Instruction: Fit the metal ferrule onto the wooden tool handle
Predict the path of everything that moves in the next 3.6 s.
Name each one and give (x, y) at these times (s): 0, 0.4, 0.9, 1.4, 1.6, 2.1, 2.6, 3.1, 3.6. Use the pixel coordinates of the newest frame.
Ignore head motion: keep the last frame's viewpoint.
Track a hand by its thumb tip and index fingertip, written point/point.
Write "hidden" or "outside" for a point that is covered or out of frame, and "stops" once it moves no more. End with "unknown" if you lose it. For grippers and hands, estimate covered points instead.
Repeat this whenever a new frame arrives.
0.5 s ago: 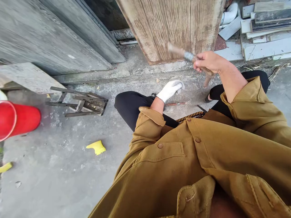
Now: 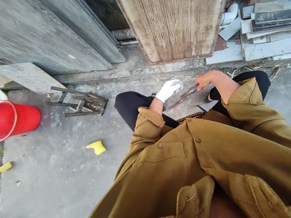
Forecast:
wooden tool handle with metal coil: (193, 90) (190, 60) (189, 74) (188, 78) (189, 72) (185, 70) (185, 68) (185, 69) (192, 75)
small grey metal piece: (182, 86) (182, 86) (183, 93) (183, 89) (183, 89) (181, 87) (179, 87) (180, 88) hidden
left hand: (185, 84)/(182, 89) (184, 83)/(182, 88) (189, 91)/(186, 94) (181, 80)/(182, 84) (179, 78)/(181, 82) (182, 83)/(183, 86) (181, 78)/(183, 84) (184, 80)/(182, 86) (185, 89)/(185, 92)
right hand: (198, 92)/(200, 90) (189, 69)/(193, 70) (191, 80)/(194, 78) (192, 85)/(196, 84) (191, 79)/(196, 78) (184, 77)/(188, 76) (186, 76)/(189, 75) (186, 76)/(188, 75) (196, 80)/(196, 78)

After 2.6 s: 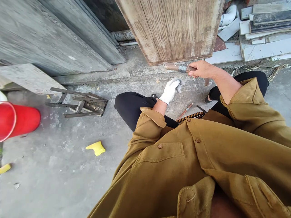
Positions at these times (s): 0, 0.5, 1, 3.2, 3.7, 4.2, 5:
wooden tool handle with metal coil: (185, 68) (184, 69) (191, 75) (183, 70) (182, 72) (182, 65) (185, 86)
left hand: (181, 78)/(183, 84) (184, 80)/(182, 86) (185, 89)/(184, 92) unknown
right hand: (186, 76)/(188, 75) (186, 76)/(188, 75) (196, 80)/(196, 78) (187, 77)/(186, 77) (186, 78)/(187, 78) (180, 71)/(185, 71) (189, 89)/(191, 89)

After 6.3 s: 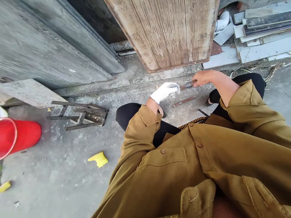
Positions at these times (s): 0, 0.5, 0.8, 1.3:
wooden tool handle with metal coil: (190, 85) (185, 67) (188, 78) (186, 70)
right hand: (194, 87)/(196, 86) (185, 78)/(190, 78) (191, 83)/(195, 81) (187, 81)/(191, 81)

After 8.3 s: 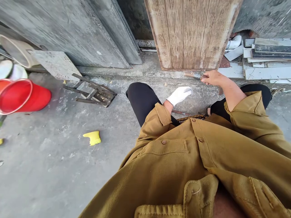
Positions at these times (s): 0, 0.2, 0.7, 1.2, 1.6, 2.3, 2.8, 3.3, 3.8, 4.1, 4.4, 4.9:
wooden tool handle with metal coil: (199, 76) (197, 97) (204, 62) (194, 104) (199, 69) (194, 92) (196, 92) (198, 101) (196, 85) (197, 102) (199, 64) (197, 100)
left hand: (192, 93)/(191, 94) (191, 93)/(190, 95) (194, 92)/(192, 95) (185, 87)/(185, 90) (194, 91)/(191, 94) unknown
right hand: (201, 82)/(203, 83) (203, 99)/(204, 99) (200, 69)/(203, 72) (200, 106)/(201, 104) (198, 77)/(200, 78) (197, 96)/(200, 95) (200, 95)/(202, 94) (203, 102)/(205, 101) (199, 89)/(201, 89) (202, 106)/(203, 104) (195, 72)/(199, 73) (202, 104)/(203, 101)

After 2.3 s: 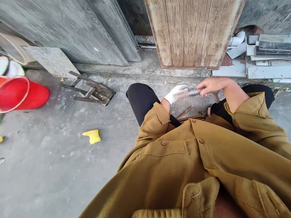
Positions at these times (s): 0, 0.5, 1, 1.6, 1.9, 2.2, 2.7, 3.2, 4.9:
wooden tool handle with metal coil: (195, 92) (197, 92) (199, 102) (197, 84) (198, 103) (200, 62) (198, 100) (201, 63) (195, 79)
right hand: (198, 96)/(201, 96) (201, 94)/(203, 94) (204, 103)/(206, 101) (200, 88)/(203, 88) (204, 107)/(204, 104) (196, 71)/(201, 72) (203, 104)/(204, 101) (199, 70)/(200, 72) (195, 85)/(199, 86)

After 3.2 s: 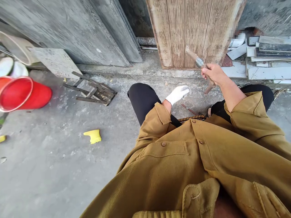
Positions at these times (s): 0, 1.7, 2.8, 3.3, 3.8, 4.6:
wooden tool handle with metal coil: (201, 64) (195, 80) (196, 74) (196, 101) (198, 78) (197, 74)
right hand: (199, 71)/(201, 73) (195, 85)/(200, 86) (196, 81)/(201, 82) (202, 103)/(203, 102) (201, 83)/(202, 83) (200, 80)/(201, 81)

